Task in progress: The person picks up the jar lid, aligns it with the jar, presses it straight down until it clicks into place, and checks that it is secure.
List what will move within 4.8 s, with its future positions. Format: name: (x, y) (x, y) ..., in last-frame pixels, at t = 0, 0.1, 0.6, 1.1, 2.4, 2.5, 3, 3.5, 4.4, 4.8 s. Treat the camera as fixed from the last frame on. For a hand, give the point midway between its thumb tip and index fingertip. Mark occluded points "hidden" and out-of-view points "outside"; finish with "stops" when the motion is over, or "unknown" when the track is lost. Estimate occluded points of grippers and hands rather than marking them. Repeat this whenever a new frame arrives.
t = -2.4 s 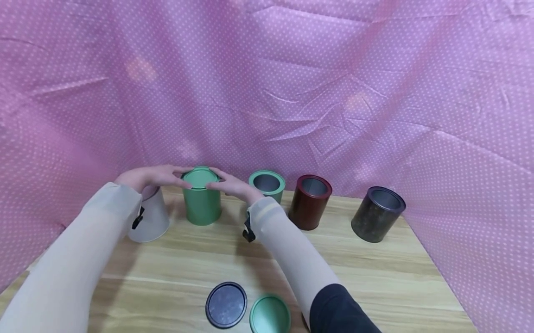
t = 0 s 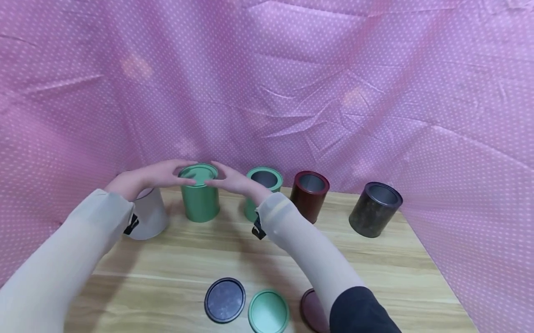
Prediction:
left hand: (194, 173) (195, 173) (197, 177) (215, 193) (253, 266) (255, 271) (256, 288) (257, 295) (251, 302) (252, 304)
right hand: (205, 171) (205, 172) (215, 188) (240, 205) (270, 269) (270, 274) (270, 292) (267, 297) (266, 304) unknown

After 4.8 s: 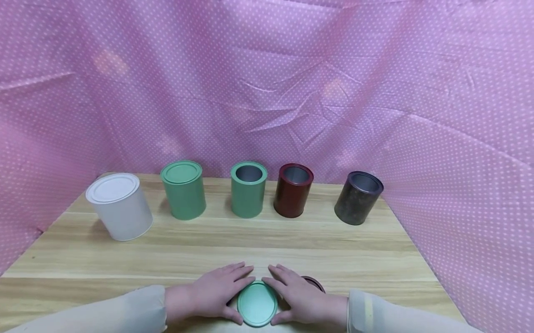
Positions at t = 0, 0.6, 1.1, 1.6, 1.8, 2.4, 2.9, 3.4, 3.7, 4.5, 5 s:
green round lid: (257, 303) (254, 300) (254, 299) (254, 297) (257, 297) (257, 288) (259, 273) (260, 263) (259, 253) (258, 222) (258, 207)
left hand: (247, 299) (244, 295) (244, 293) (245, 293) (246, 292) (246, 282) (246, 267) (247, 258) (247, 248) (245, 217) (244, 203)

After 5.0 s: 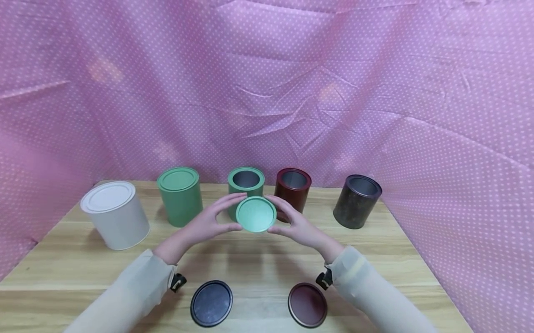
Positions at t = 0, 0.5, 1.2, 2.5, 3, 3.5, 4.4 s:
green round lid: (256, 214) (253, 199) (253, 190) (249, 175) (248, 169) (246, 171) (246, 176)
left hand: (242, 211) (238, 197) (238, 189) (234, 174) (233, 168) (233, 170) (232, 175)
right hand: (262, 212) (260, 198) (258, 189) (254, 174) (253, 169) (252, 171) (251, 176)

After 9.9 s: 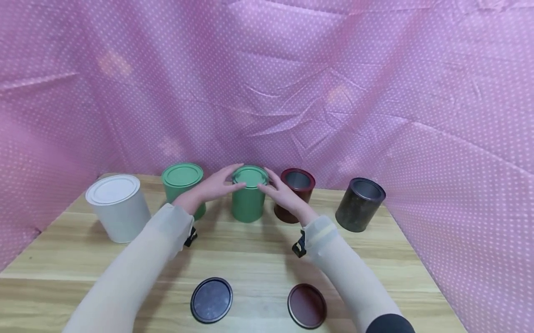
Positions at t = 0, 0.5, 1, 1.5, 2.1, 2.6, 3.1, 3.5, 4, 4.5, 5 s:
left hand: (240, 173) (247, 184) (257, 198) (273, 222) (287, 249) (293, 268) (301, 283) (302, 289) (298, 292) (294, 295) (297, 301)
right hand: (258, 176) (266, 189) (286, 205) (299, 227) (308, 254) (309, 274) (311, 287) (312, 292) (311, 296) (310, 299) (315, 305)

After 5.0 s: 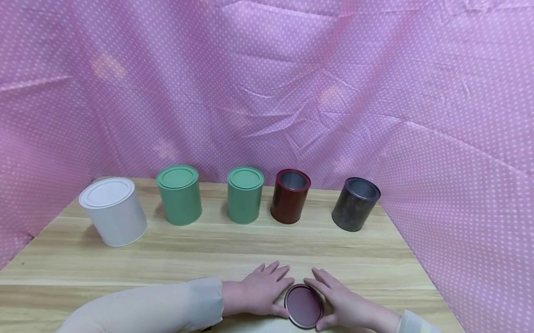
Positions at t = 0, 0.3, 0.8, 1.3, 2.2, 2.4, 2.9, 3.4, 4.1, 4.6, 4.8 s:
dark red round lid: (304, 306) (305, 305) (303, 304) (300, 302) (296, 297) (297, 296) (296, 292) (297, 283) (299, 267) (297, 255) (295, 250)
left hand: (289, 298) (290, 299) (290, 300) (287, 296) (284, 292) (284, 291) (283, 286) (284, 277) (286, 261) (284, 249) (282, 244)
right hand: (306, 302) (307, 302) (306, 302) (302, 299) (298, 296) (299, 295) (299, 290) (302, 280) (303, 265) (303, 253) (302, 248)

